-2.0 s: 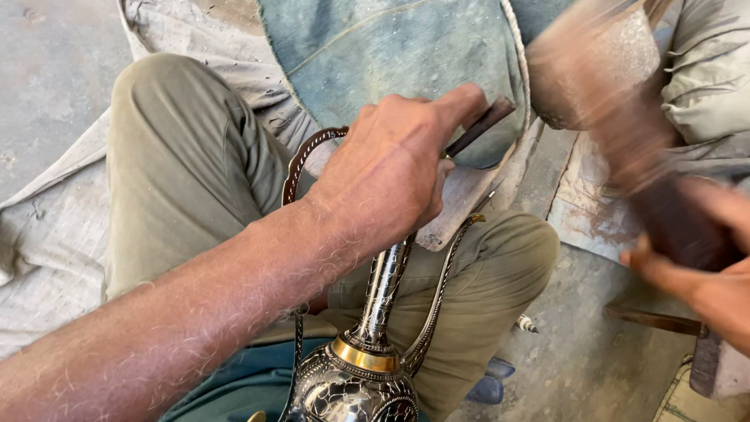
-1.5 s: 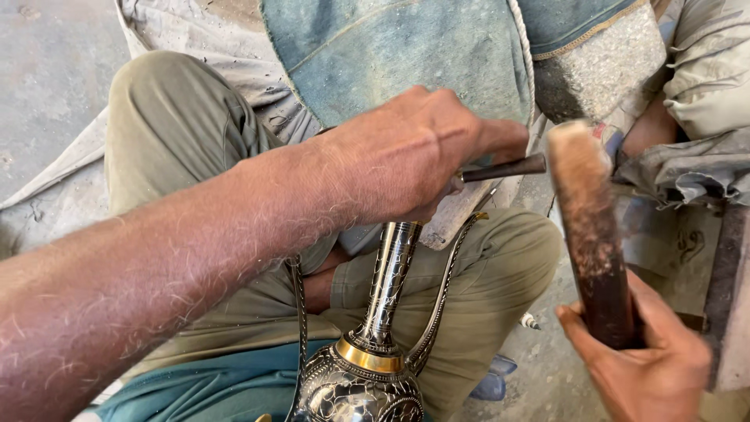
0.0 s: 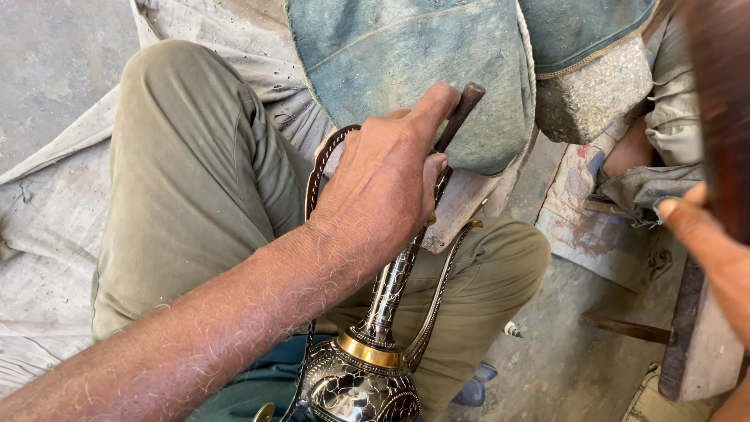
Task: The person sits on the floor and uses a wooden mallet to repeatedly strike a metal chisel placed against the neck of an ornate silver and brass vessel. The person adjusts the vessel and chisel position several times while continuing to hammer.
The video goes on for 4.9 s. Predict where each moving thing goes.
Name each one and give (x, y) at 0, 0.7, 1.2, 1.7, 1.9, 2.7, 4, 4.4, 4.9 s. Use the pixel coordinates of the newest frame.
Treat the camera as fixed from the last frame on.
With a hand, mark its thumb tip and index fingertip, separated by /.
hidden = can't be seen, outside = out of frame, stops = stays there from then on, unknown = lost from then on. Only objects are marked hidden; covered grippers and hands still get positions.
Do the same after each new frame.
wooden mallet: (723, 117) (589, 103) (578, 186) (566, 280) (615, 297) (575, 271) (722, 214) (626, 95) (666, 48)
metal chisel: (452, 127) (428, 122) (438, 110) (513, 149) (520, 147) (518, 185) (485, 113) (467, 88) (450, 87)
left hand: (441, 162)/(450, 100) (428, 164)/(409, 118) (452, 146)/(436, 84) (482, 134)/(546, 115) (498, 130)/(549, 125) (496, 158)/(536, 178) (456, 127)/(505, 81) (451, 122)/(467, 70) (443, 125)/(439, 69)
right hand: (671, 213)/(661, 219) (636, 139)/(630, 133) unknown

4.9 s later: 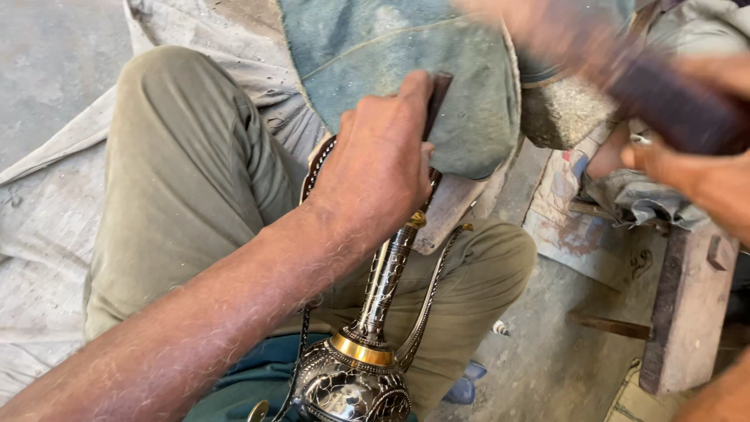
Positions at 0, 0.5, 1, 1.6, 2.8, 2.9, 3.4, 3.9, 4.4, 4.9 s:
wooden mallet: (633, 76) (701, 202) (622, 252) (635, 292) (610, 236) (656, 220) (631, 153) (596, 122) (676, 298) (602, 267)
metal chisel: (432, 114) (479, 143) (489, 168) (486, 191) (472, 147) (472, 148) (457, 131) (438, 108) (480, 173) (479, 185)
left hand: (427, 149)/(421, 98) (456, 153)/(491, 111) (455, 189)/(515, 145) (458, 192)/(519, 178) (437, 150)/(489, 120) (437, 152)/(493, 121) (424, 157)/(455, 112) (413, 152)/(417, 110) (458, 182)/(513, 148) (451, 195)/(521, 161)
right hand: (628, 154)/(630, 121) (663, 190)/(656, 187) (563, 306)/(590, 281) (530, 330)/(550, 322) (565, 314)/(598, 279) (578, 299)/(610, 272) (643, 227)/(657, 213) (637, 176)/(652, 154) (610, 301)/(645, 290) (573, 333)/(602, 307)

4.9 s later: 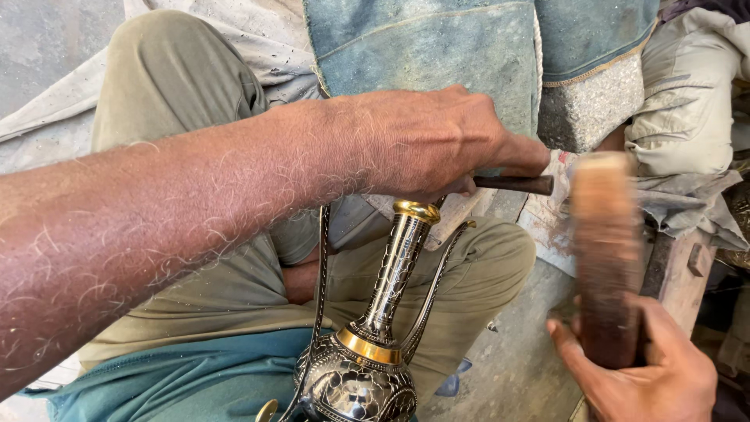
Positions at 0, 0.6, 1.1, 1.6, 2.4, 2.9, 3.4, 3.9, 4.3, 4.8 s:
wooden mallet: (607, 270) (643, 347) (602, 273) (473, 296) (595, 336) (609, 314) (609, 257) (645, 224) (674, 254) (659, 309)
metal chisel: (500, 183) (503, 179) (518, 170) (512, 53) (512, 200) (516, 185) (516, 177) (515, 157) (512, 165) (514, 188)
left hand: (470, 192)/(546, 162) (483, 164)/(543, 159) (487, 167)/(547, 143) (500, 118)/(510, 62) (472, 200)/(530, 190) (477, 192)/(550, 170) (481, 187)/(528, 164) (478, 167)/(521, 144) (478, 186)/(531, 149) (478, 199)/(540, 176)
right hand: (573, 332)/(603, 309) (551, 318)/(567, 326) (550, 326)/(570, 311) (425, 319)/(438, 305) (489, 365)/(526, 334) (518, 341)/(563, 312) (584, 320)/(612, 307) (637, 312)/(648, 288) (598, 308)/(626, 284) (578, 330)/(597, 329)

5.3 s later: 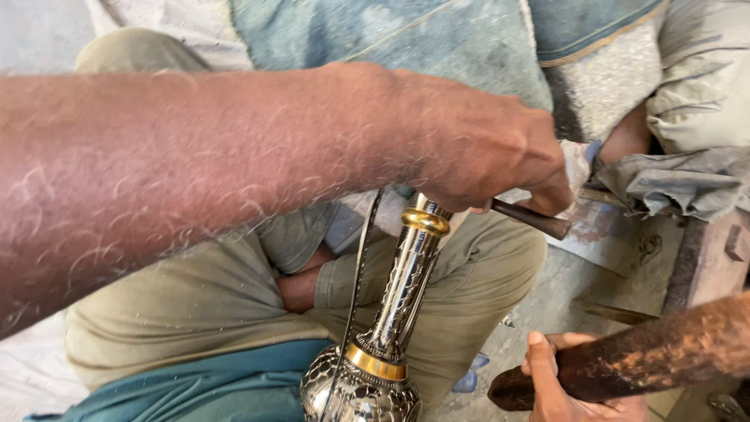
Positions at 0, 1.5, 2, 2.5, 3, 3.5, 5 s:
wooden mallet: (639, 355) (689, 339) (739, 213) (677, 180) (700, 296) (451, 297) (530, 413)
metal chisel: (516, 212) (514, 175) (508, 140) (504, 131) (526, 81) (241, 288) (287, 307)
ornate silver and brass vessel: (381, 348) (381, 348) (381, 348) (381, 348) (381, 348) (381, 347) (360, 376)
left hand: (479, 206)/(545, 207) (474, 183)/(538, 163) (471, 157)/(507, 125) (466, 160)/(491, 129) (512, 148)/(506, 101) (269, 311)/(271, 297) (310, 318)/(300, 325)
right hand: (524, 335)/(544, 336) (603, 318)/(640, 307) (633, 283)/(659, 270) (657, 276)/(686, 233) (627, 302)/(670, 271) (411, 319)/(420, 296) (395, 410)/(419, 403)

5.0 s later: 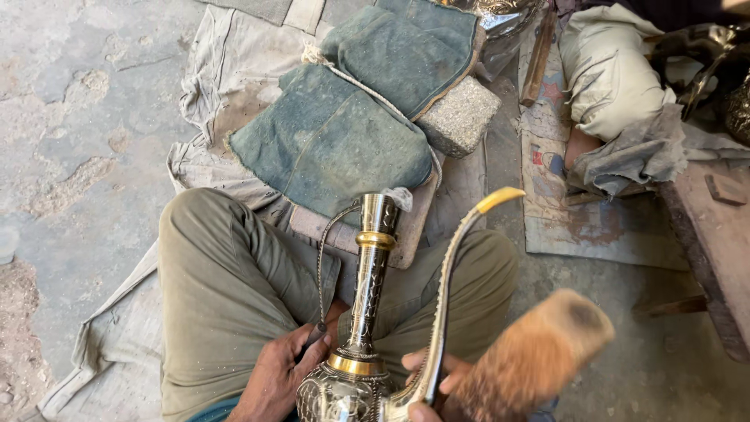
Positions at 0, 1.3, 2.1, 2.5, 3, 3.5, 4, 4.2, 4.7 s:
wooden mallet: (527, 363) (257, 319) (543, 309) (509, 327) (499, 311) (502, 323) (511, 320) (480, 309) (528, 292)
metal chisel: (312, 338) hidden (252, 323) (238, 325) (294, 253) (333, 229) (327, 192) (273, 222) (304, 244)
ornate silver and brass vessel: (359, 349) (346, 325) (347, 325) (348, 340) (339, 314) (339, 314) (339, 314) (342, 322) (401, 341)
left hand: (330, 341)/(326, 354) (274, 288)/(298, 288) (286, 321)/(283, 326) (264, 318)/(254, 328) (299, 255)/(305, 235) (337, 255)/(338, 232) (324, 212)/(326, 193) (282, 226)/(277, 231) (309, 261)/(318, 263)
right hand: (413, 398)/(427, 380) (293, 403)/(310, 335) (480, 343)/(497, 323) (466, 338)/(489, 318) (460, 321)/(484, 300) (465, 325)/(485, 310) (471, 328)/(484, 310) (448, 325)/(456, 312) (458, 326)/(477, 313)

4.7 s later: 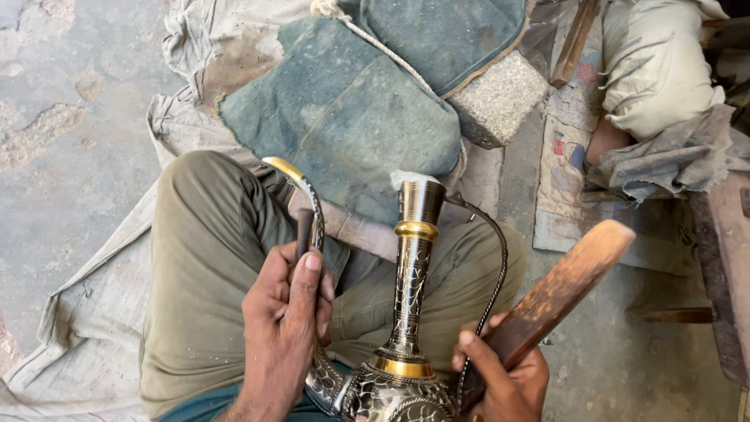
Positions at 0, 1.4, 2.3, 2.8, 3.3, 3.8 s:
wooden mallet: (545, 307) (504, 337) (519, 333) (594, 307) (552, 260) (550, 241)
metal chisel: (304, 238) hidden (445, 173) (478, 197) (485, 212) (481, 203)
ornate silver and brass vessel: (403, 349) (362, 359) (366, 353) stops
faded blue-green denim cushion: (342, 120) (369, 128) (366, 122) stops
left hand: (308, 260)/(318, 259) (402, 16)/outside (439, 195)/(434, 186) (450, 205)/(482, 176) (459, 203)/(501, 198) (457, 191)/(494, 188)
right hand: (463, 334)/(485, 321) (441, 344)/(462, 330) (480, 355)/(505, 319) (527, 326)/(549, 298) (510, 305)/(526, 280) (526, 290)/(536, 258)

